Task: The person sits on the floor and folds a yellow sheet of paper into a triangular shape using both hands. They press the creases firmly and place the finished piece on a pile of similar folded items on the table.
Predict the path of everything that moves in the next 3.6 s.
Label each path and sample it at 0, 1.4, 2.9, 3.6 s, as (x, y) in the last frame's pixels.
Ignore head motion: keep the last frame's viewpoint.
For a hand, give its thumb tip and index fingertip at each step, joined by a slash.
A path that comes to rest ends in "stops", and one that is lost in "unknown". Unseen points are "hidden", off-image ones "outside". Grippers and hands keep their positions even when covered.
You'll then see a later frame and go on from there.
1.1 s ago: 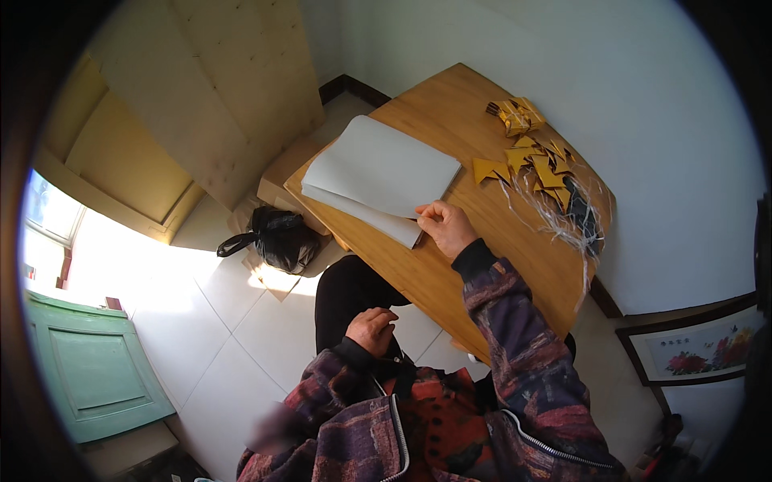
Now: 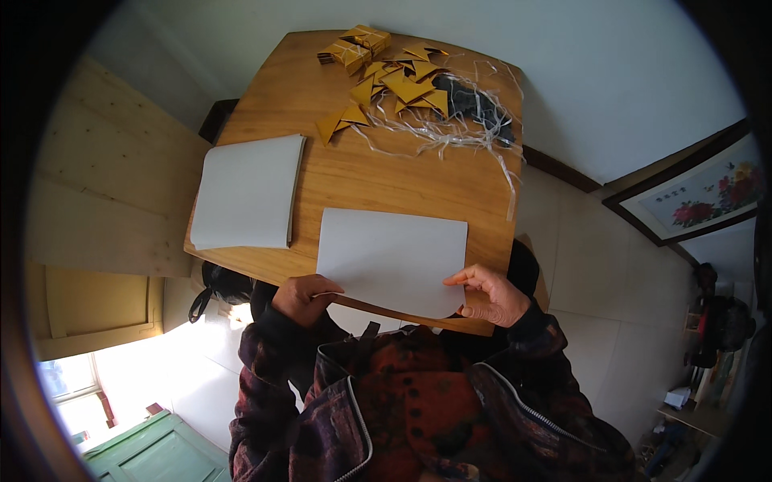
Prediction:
left hand: (333, 296)/(337, 293) (319, 253)/(311, 254) (327, 259)/(315, 246) (330, 255)/(315, 241)
right hand: (460, 308)/(454, 288) (460, 271)/(461, 260) (469, 267)/(468, 255) (469, 270)/(468, 256)

